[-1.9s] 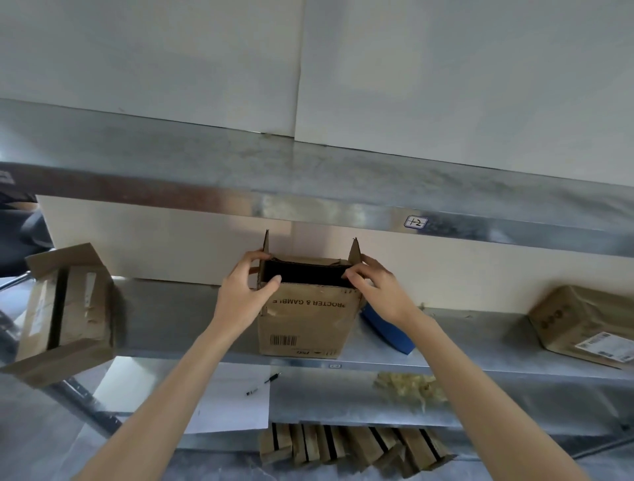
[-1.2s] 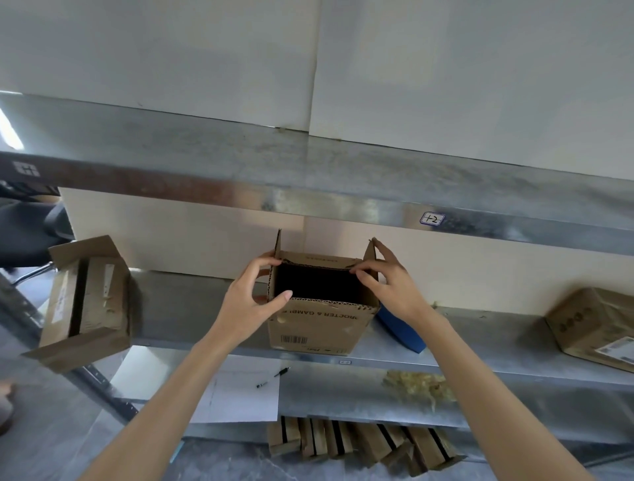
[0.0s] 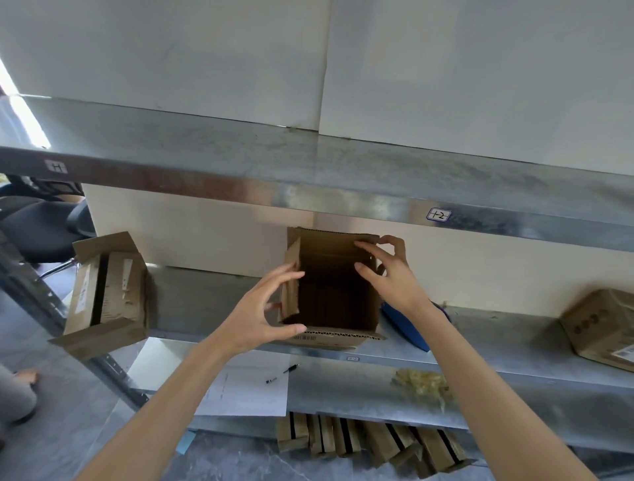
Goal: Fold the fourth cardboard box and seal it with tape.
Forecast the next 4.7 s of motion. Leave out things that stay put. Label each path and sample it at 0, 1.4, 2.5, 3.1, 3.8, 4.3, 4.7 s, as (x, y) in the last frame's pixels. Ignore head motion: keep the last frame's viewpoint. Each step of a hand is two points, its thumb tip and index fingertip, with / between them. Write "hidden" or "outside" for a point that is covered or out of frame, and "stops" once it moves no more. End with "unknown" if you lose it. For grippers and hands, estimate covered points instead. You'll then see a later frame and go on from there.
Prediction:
brown Procter & Gamble cardboard box: (332, 291) (327, 289) (352, 297) (361, 297) (363, 296) (361, 299) (353, 306)
blue tape dispenser: (414, 326) (414, 326) (414, 326) (430, 302) (435, 304) (459, 266) (389, 256)
left hand: (306, 327)/(305, 273) (301, 279)/(284, 241) (352, 289)/(341, 274) (354, 290)/(346, 273) (356, 289)/(346, 273) (353, 293)/(347, 272) (348, 298)/(329, 262)
right hand: (359, 263)/(358, 243) (345, 280)/(364, 240) (358, 286)/(356, 264) (411, 309)/(419, 289) (411, 324)/(411, 282) (429, 287)/(435, 240) (370, 281)/(362, 249)

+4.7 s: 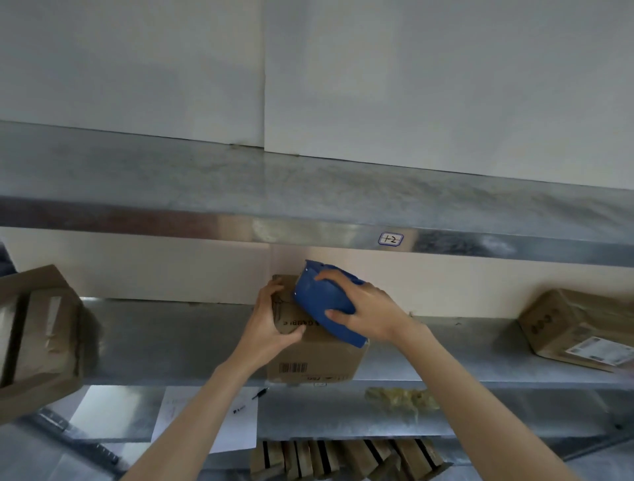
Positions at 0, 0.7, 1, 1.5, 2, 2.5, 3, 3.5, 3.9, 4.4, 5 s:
blue tape dispenser: (331, 303) (330, 301) (333, 299) (330, 312) (328, 318) (338, 312) (358, 318) (378, 313) (376, 311) (374, 311) (369, 312)
left hand: (308, 326)/(286, 287) (295, 324)/(285, 296) (290, 314)/(286, 289) (286, 284)/(300, 270) (286, 286)/(295, 285) (268, 276)/(272, 274) (215, 277)/(221, 273) (271, 307)/(253, 279) (273, 309)/(261, 283) (273, 310)/(259, 288) (270, 312)/(251, 299)
right hand: (329, 306)/(319, 273) (329, 306)/(318, 291) (322, 309)/(321, 290) (326, 328)/(315, 306) (323, 335)/(310, 312) (332, 322)/(322, 299) (352, 331)/(340, 307) (366, 322)/(361, 298) (364, 317)/(358, 296) (360, 316)/(354, 293) (356, 310)/(350, 293)

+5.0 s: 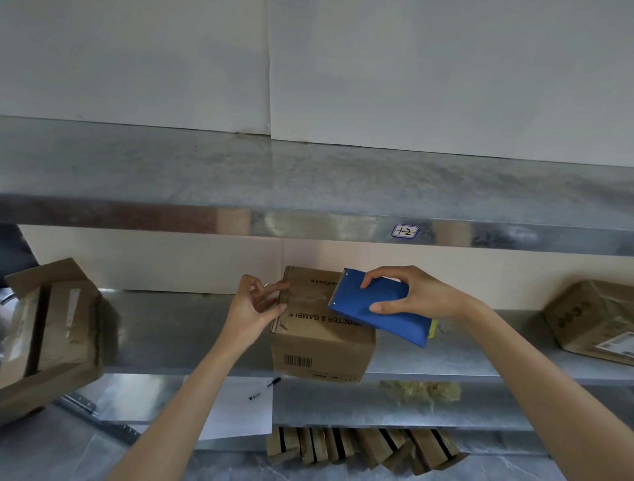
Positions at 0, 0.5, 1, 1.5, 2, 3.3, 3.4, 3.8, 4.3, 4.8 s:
brown Procter & Gamble cardboard box: (322, 324) (324, 323) (323, 323) (322, 321) (328, 324) (377, 321) (379, 322) (379, 323) (360, 324) (340, 322)
blue tape dispenser: (381, 306) (382, 305) (380, 305) (378, 304) (381, 306) (476, 314) (471, 318) (450, 322) (434, 321) (412, 329)
left hand: (281, 305)/(261, 292) (265, 285)/(261, 292) (274, 298)/(271, 302) (273, 301)/(266, 280) (313, 294)/(312, 274) (326, 299)/(315, 276) (327, 300)/(315, 276) (330, 300)/(319, 277) (330, 302)/(318, 279) (321, 301)/(310, 283)
right hand: (368, 304)/(362, 287) (364, 305)/(357, 288) (366, 304)/(359, 288) (365, 304)/(357, 287) (367, 301)/(359, 286) (457, 307)/(442, 296) (451, 311)/(434, 300) (424, 317)/(412, 306) (406, 317)/(396, 306) (390, 323)/(390, 307)

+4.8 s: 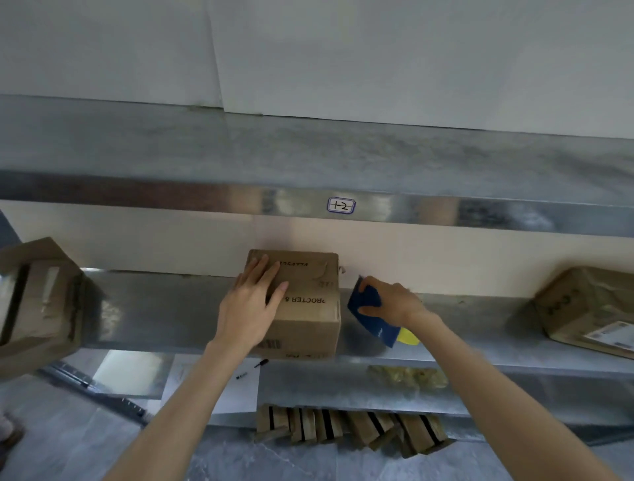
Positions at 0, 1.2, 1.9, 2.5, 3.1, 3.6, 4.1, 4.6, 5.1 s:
brown Procter & Gamble cardboard box: (293, 303) (291, 301) (291, 301) (287, 301) (288, 301) (288, 302) (287, 302) (278, 305) (274, 304)
blue tape dispenser: (379, 312) (366, 309) stops
left hand: (283, 282)/(276, 265) (279, 289)/(269, 267) (283, 291)/(263, 252) (277, 296)/(278, 266) (278, 297)/(274, 263) (272, 290)/(263, 257) (273, 295)/(273, 264) (256, 305)/(261, 268) (239, 282)/(233, 268)
right hand: (360, 307)/(362, 290) (352, 321)/(350, 288) (313, 268)/(318, 248) (292, 285)/(284, 268) (289, 287)/(282, 270) (306, 275)/(311, 248) (294, 284)/(285, 269) (294, 284)/(300, 258) (303, 292)/(307, 274)

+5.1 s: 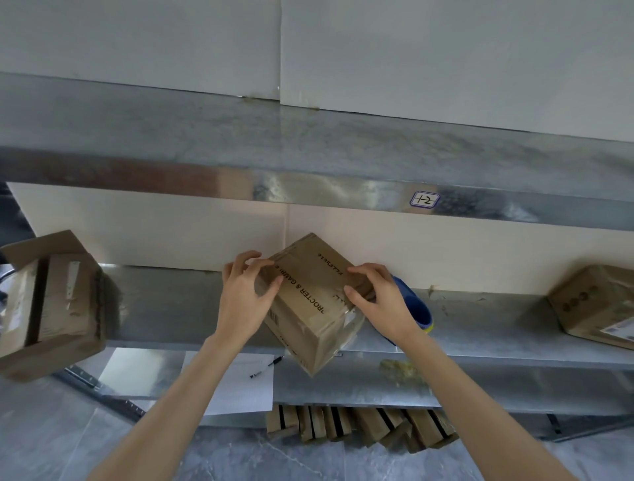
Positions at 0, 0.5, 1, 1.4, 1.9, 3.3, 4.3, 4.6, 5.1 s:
blue tape dispenser: (410, 307) (410, 307) (394, 307) (397, 305) (399, 304) (379, 342) (375, 373) (405, 363) (400, 374)
left hand: (283, 277)/(275, 264) (303, 290)/(283, 260) (289, 285)/(261, 258) (290, 296)/(258, 274) (295, 309)/(259, 289) (305, 316)/(304, 290) (303, 325)/(309, 312) (271, 321)/(274, 302) (281, 328)/(287, 312)
right hand: (347, 288)/(349, 270) (334, 296)/(328, 277) (390, 301)/(393, 283) (391, 316)/(391, 285) (389, 309)/(391, 273) (361, 335)/(355, 302) (362, 383)/(337, 346) (395, 375)/(372, 342) (387, 383)/(362, 349)

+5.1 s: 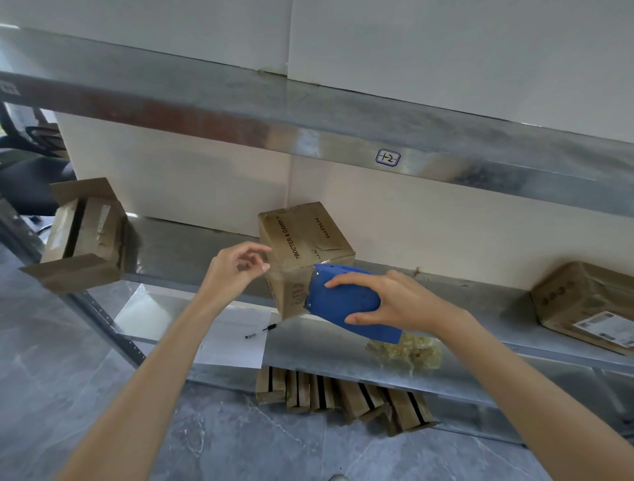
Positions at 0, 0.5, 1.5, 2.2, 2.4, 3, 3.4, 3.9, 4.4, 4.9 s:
brown Procter & Gamble cardboard box: (302, 256) (303, 256) (303, 254) (305, 253) (308, 253) (316, 257) stops
blue tape dispenser: (355, 303) (348, 299) (344, 295) (345, 291) (350, 290) (345, 290) (358, 287) (410, 283) (404, 282) (401, 283)
left hand: (267, 267)/(273, 252) (269, 270)/(276, 242) (278, 278)/(277, 253) (286, 289)/(279, 251) (297, 292)/(283, 247) (295, 289)/(293, 250) (297, 289)/(294, 250) (301, 289)/(294, 252) stops
right hand: (345, 313)/(328, 283) (339, 308)/(323, 279) (333, 303)/(318, 275) (335, 300)/(319, 271) (339, 299)/(323, 271) (330, 301)/(311, 273) (351, 299)/(331, 273) (404, 294)/(383, 270) (401, 299)/(379, 266) (397, 301)/(377, 265)

